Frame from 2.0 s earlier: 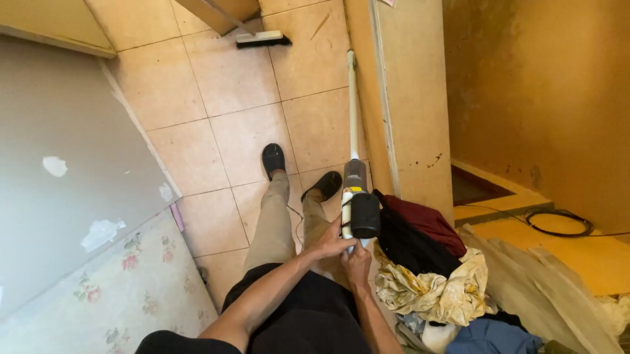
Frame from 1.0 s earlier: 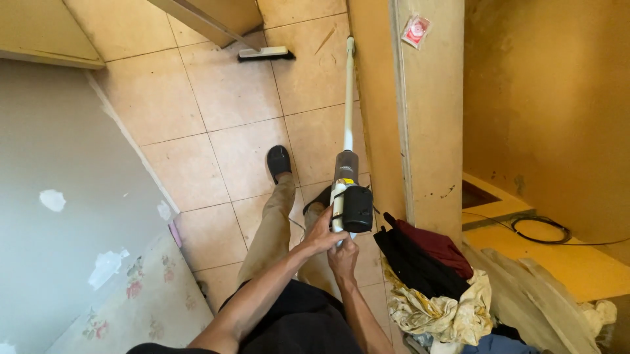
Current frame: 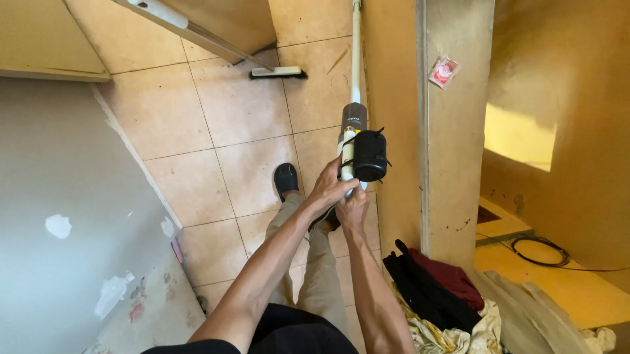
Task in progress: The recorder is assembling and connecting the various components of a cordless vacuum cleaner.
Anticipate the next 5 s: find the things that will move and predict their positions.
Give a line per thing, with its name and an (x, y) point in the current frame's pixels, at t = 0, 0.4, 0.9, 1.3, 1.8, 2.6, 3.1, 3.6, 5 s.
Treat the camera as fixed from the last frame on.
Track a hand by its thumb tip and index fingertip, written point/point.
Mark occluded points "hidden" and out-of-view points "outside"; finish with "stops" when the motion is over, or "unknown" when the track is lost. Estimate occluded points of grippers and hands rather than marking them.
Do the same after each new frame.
white stick vacuum cleaner: (353, 119) (353, 89) (350, 92) (342, 71) (336, 23) (341, 31) (345, 45) (341, 31) outside
left hand: (356, 183)/(354, 154) (356, 148)/(356, 123) (353, 152)/(356, 129) (344, 134)/(341, 110) (345, 82)/(338, 67) (346, 93)/(337, 69) (352, 108)/(343, 85) (344, 94)/(331, 70) outside
right hand: (341, 184)/(346, 181) (338, 156)/(346, 150) (336, 161)/(343, 157) (331, 151)/(337, 149) (327, 103)/(329, 108) (329, 110)/(334, 111) (336, 123)/(336, 126) (328, 109)/(332, 117) outside

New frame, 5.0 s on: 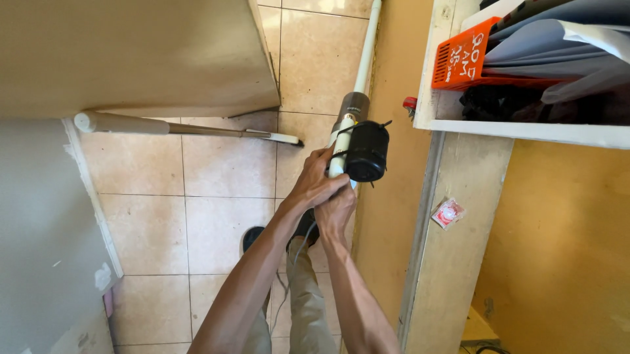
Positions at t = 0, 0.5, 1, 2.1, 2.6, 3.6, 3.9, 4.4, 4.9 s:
white stick vacuum cleaner: (353, 108) (354, 77) (357, 176) (283, 247) (268, 256) (276, 315) (288, 334) outside (309, 339)
left hand: (346, 181)/(340, 141) (354, 142)/(342, 107) (352, 253)/(350, 215) (354, 321)/(317, 254) (331, 320)/(294, 260) outside/(302, 319) outside/(314, 343) outside outside
right hand: (326, 178)/(329, 179) (328, 144)/(335, 146) (323, 249)/(334, 243) (334, 295)/(335, 297) (312, 300)/(311, 307) (324, 346)/(322, 353) outside outside outside

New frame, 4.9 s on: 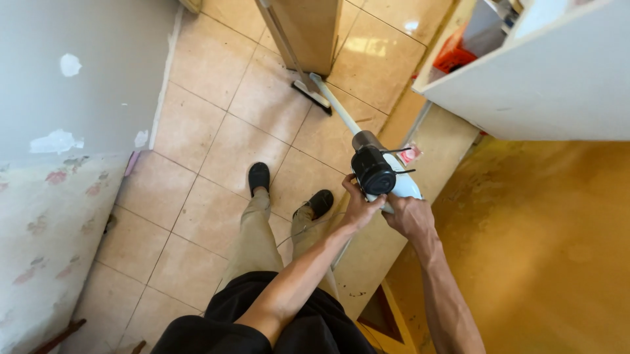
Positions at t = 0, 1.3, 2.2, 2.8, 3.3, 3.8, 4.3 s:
white stick vacuum cleaner: (367, 146) (377, 167) (197, 90) (181, 50) (171, 51) (170, 105) (158, 134)
left hand: (384, 194)/(360, 173) (408, 211)/(384, 164) (234, 125)/(225, 112) (205, 83)/(198, 82) (211, 91)/(203, 102) (205, 142)/(194, 146) (203, 177)/(192, 179)
right hand: (386, 211)/(389, 201) (390, 224)/(402, 221) (227, 129)/(231, 131) (220, 93)/(220, 93) (223, 95)/(209, 99) (217, 147)/(200, 151) (199, 175)/(185, 174)

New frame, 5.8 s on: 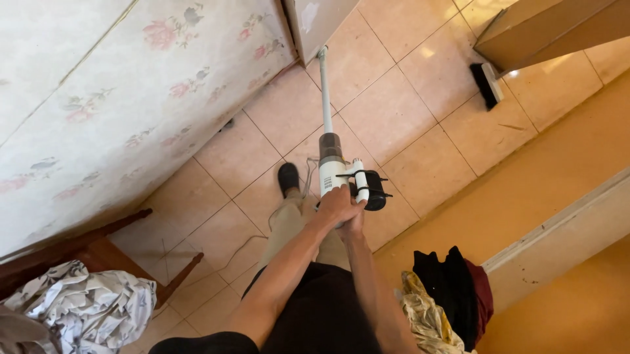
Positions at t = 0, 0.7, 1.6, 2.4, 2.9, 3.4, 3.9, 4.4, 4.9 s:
white stick vacuum cleaner: (331, 148) (321, 162) (400, 65) outside outside outside outside outside outside
left hand: (366, 202)/(345, 199) (349, 220)/(330, 212) (408, 105)/(398, 94) outside outside outside outside outside outside
right hand: (358, 196)/(340, 189) (343, 211)/(327, 205) (393, 111)/(394, 111) outside outside outside outside outside outside

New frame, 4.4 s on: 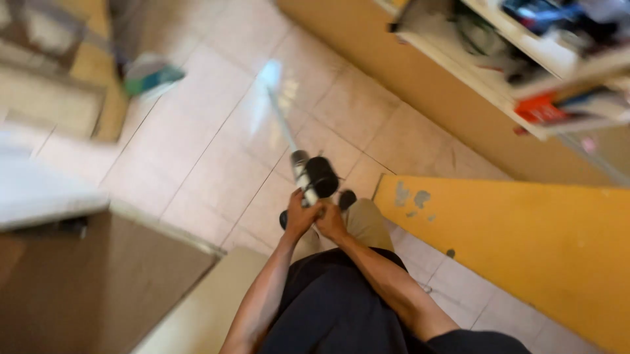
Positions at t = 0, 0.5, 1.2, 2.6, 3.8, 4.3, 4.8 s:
white stick vacuum cleaner: (302, 164) (327, 150) (327, 148) (342, 140) (339, 132) (345, 135) (349, 134)
left hand: (320, 203)/(308, 192) (323, 190)/(319, 176) (322, 190)/(320, 185) (339, 177)/(334, 175) (348, 175)/(347, 173) (351, 177)/(349, 178) (354, 176)/(354, 177)
right hand: (314, 212)/(315, 209) (316, 201)/(319, 192) (307, 194)/(310, 190) (332, 185)/(335, 181) (346, 185)/(348, 184) (347, 185)/(351, 185) (350, 186)/(354, 184)

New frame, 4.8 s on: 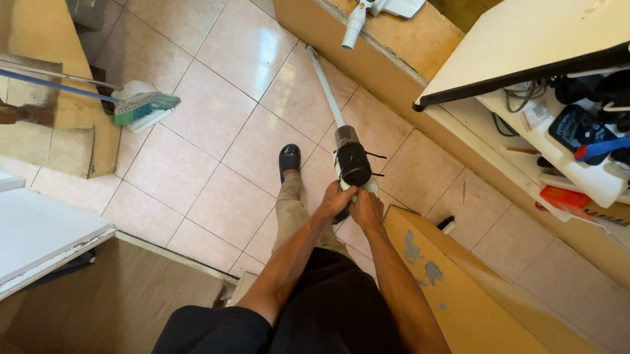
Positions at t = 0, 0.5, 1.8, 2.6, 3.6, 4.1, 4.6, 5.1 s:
white stick vacuum cleaner: (346, 140) (353, 139) (359, 146) (361, 150) (372, 152) (372, 154) (375, 157) (377, 160)
left hand: (354, 187)/(355, 185) (356, 188)/(356, 187) (357, 192)/(358, 194) (356, 196)/(357, 196) (357, 200)/(358, 201) (354, 201)/(355, 202) (350, 203)/(349, 205) (349, 202)/(350, 202)
right hand: (350, 199)/(354, 195) (351, 200)/(356, 197) (352, 202)/(355, 201) (348, 206)/(355, 206) (350, 208)/(356, 207) (346, 207)/(353, 208) (343, 206)/(349, 207) (341, 206)/(347, 208)

